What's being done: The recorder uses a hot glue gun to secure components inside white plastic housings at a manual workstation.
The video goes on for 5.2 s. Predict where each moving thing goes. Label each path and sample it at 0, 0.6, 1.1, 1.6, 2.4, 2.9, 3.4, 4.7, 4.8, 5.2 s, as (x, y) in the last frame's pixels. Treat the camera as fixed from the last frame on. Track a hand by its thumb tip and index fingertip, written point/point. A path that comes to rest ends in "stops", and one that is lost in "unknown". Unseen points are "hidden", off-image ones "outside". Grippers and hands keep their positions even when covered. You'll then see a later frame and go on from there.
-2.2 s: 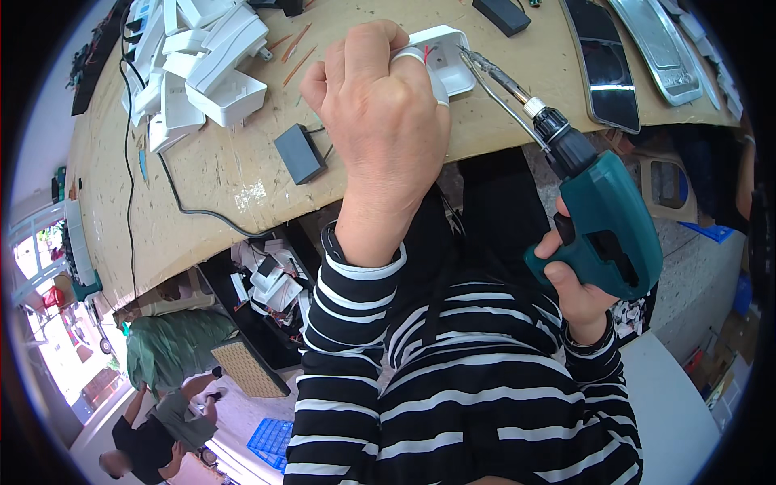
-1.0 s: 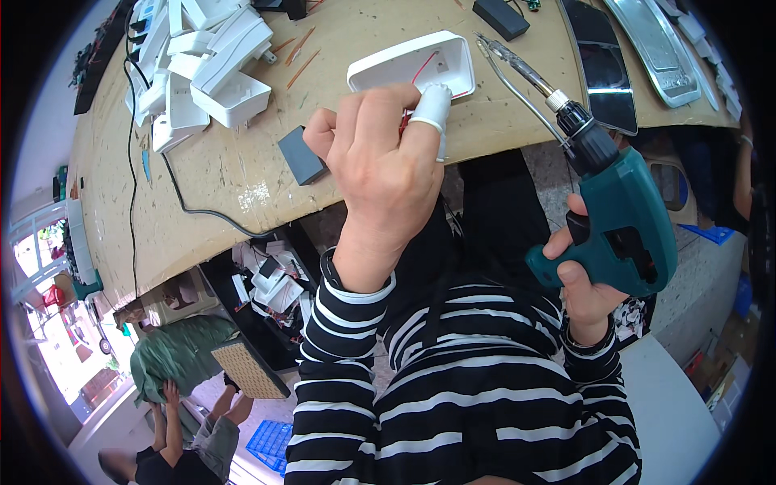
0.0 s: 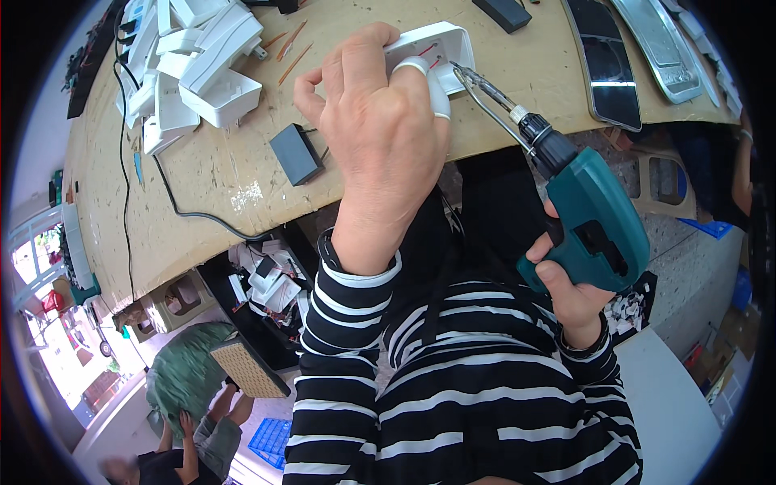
teal soldering gun: (592, 216) (590, 199) (590, 196) (585, 190) (586, 185) (589, 193) (618, 210) (633, 222) (635, 222) (633, 216)
left hand: (414, 87)/(408, 89) (423, 79)/(410, 68) (423, 80)/(413, 68) (422, 80)/(412, 71) (421, 76)/(409, 74) (418, 80)/(409, 76) (411, 76)/(404, 67) (409, 86)/(409, 77) unknown
right hand: (535, 270)/(572, 200) (535, 257)/(574, 189) (534, 260)/(574, 188) (532, 251)/(557, 194) (534, 260)/(561, 201) (537, 265)/(574, 189) (556, 276)/(607, 190) (570, 282)/(625, 201) (573, 283)/(627, 202) (574, 274)/(627, 191)

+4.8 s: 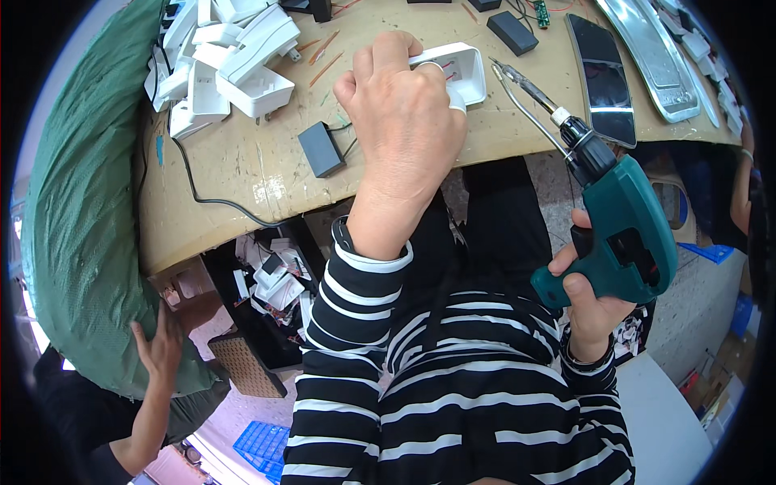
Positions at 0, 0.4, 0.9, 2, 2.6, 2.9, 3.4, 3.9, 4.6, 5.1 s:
teal soldering gun: (624, 221) (622, 215) (638, 219) (658, 211) (629, 182) (630, 173) (629, 146) (638, 154) (650, 170) (653, 162)
white plastic housing: (442, 74) (436, 69) (454, 79) (202, 142) (270, 285) hidden hidden hidden hidden hidden
black box module with red wires: (321, 149) (321, 149) (321, 149) (305, 197) (274, 263) hidden hidden hidden hidden hidden
white plastic housing: (259, 48) (259, 48) (259, 48) (259, 48) (259, 48) (259, 48) (259, 48) (306, 45) (420, 77) (414, 75)
right hand: (568, 276)/(618, 204) (568, 267)/(618, 194) (585, 266)/(628, 204) (605, 256)/(630, 191) (588, 245)/(610, 166) (586, 232)/(612, 160) (591, 203)/(607, 137) (603, 212)/(623, 147) (614, 223)/(635, 160) (621, 211)/(637, 153)

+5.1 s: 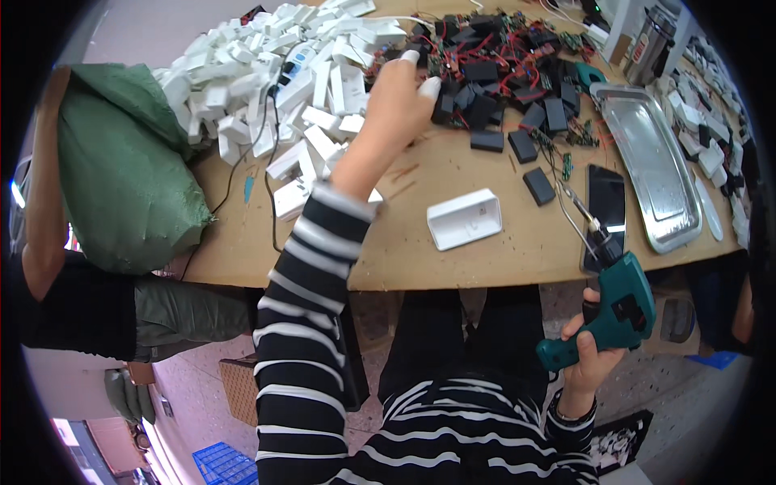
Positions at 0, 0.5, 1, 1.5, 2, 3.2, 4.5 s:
teal soldering gun: (623, 295) (630, 284) (630, 298) (545, 207) (533, 224) (553, 207) (594, 277)
black box module with red wires: hidden (408, 137) (402, 169) (412, 239) hidden (381, 259) (379, 256)
left hand: (443, 85)/(423, 62) (447, 70)/(445, 56) (404, 93)/(412, 88) (421, 169)/(425, 154) (436, 301)/(447, 289) (466, 246)/(466, 235) (459, 244)/(461, 235)
right hand: (586, 331)/(614, 287) (595, 319)/(616, 280) (595, 334)/(619, 288) (535, 267)/(514, 190) (541, 285)/(497, 237) (547, 226)/(534, 198) (562, 319)/(575, 268)

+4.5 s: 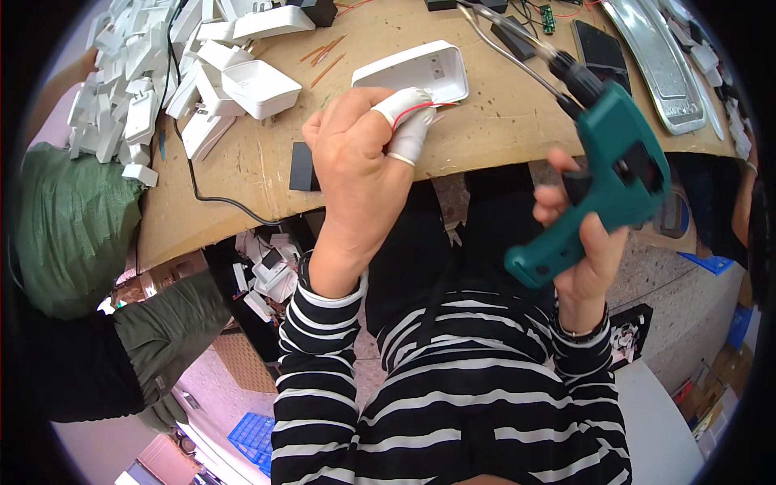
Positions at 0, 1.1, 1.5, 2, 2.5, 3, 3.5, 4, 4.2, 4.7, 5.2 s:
teal soldering gun: (621, 155) (637, 190) (607, 244) (592, 221) (578, 197) (573, 186) (572, 183) (572, 182) (572, 183) (578, 190) (580, 191)
white plastic housing: (411, 75) (419, 76) (427, 75) stops
left hand: (419, 124)/(419, 110) (420, 102)/(408, 98) (413, 96)/(408, 98) (413, 95)/(411, 97) (416, 96)/(413, 93) (416, 96)/(413, 93) (426, 86)/(411, 85) stops
right hand: (592, 215)/(588, 143) (597, 244)/(611, 169) (560, 297)/(598, 223) (541, 276)/(580, 204) (528, 253)/(554, 199) (527, 245)/(552, 193) (525, 248)/(543, 202) (526, 248)/(544, 203) (526, 250)/(546, 200) (529, 255)/(550, 200) (530, 257)/(554, 198)

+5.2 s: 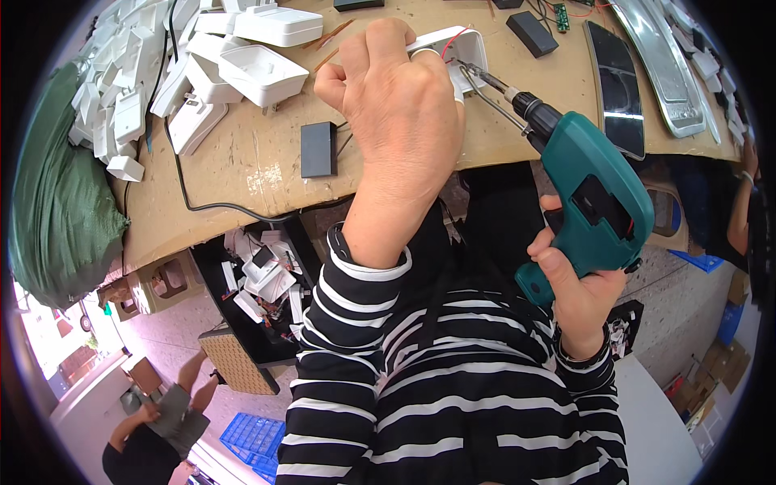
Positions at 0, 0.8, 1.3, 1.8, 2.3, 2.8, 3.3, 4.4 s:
teal soldering gun: (594, 188) (638, 222) (650, 216) (623, 101) (602, 80) (659, 126) (640, 245) (599, 191)
left hand: (436, 71)/(423, 70) (436, 89)/(430, 89) (453, 98)/(465, 81) (464, 113)/(473, 93) (462, 119)/(470, 98) (434, 95)/(429, 86) (423, 69)/(420, 70) (420, 77)/(420, 76)
right hand: (543, 255)/(568, 194) (583, 274)/(631, 206) (593, 268)/(639, 199) (543, 154)/(581, 86) (528, 119)/(556, 72) (569, 147)/(605, 101) (575, 277)/(614, 222) (546, 246)/(571, 180)

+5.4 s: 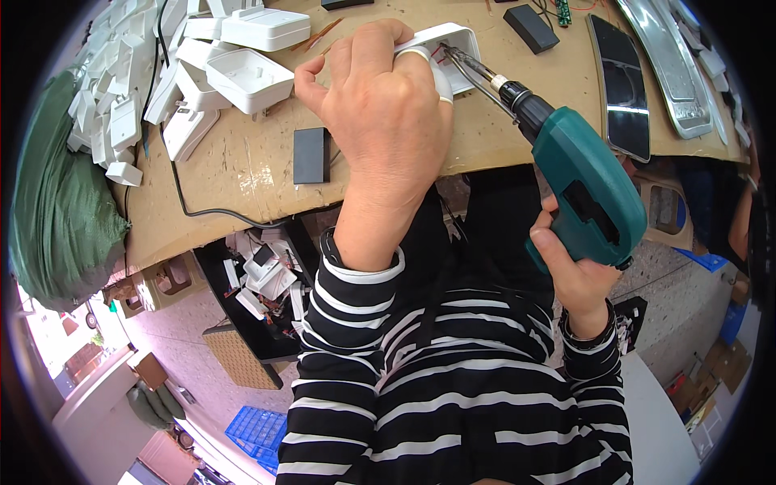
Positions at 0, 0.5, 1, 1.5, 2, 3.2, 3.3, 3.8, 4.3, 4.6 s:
teal soldering gun: (587, 182) (584, 184) (585, 185) (589, 192) (611, 216) (657, 226) (650, 218) (658, 203) (665, 191) (670, 193)
white plastic housing: (433, 58) (433, 57) (434, 57) (434, 58) (435, 58) (217, 264) (242, 276) hidden hidden hidden
black box module with red wires: (312, 155) (312, 155) (312, 155) (312, 155) (312, 155) (251, 289) hidden hidden hidden hidden
white plastic housing: (267, 29) (267, 29) (267, 29) (267, 29) (267, 29) (267, 29) (267, 29) (267, 29) outside (451, 69)
right hand: (537, 231)/(552, 198) (533, 239)/(555, 189) (532, 240)/(561, 179) (536, 244)/(568, 180) (546, 264)/(586, 198) (602, 264)/(646, 197) (597, 262)/(640, 194) (604, 258)/(647, 187) (616, 235)/(650, 179) (620, 237)/(654, 179)

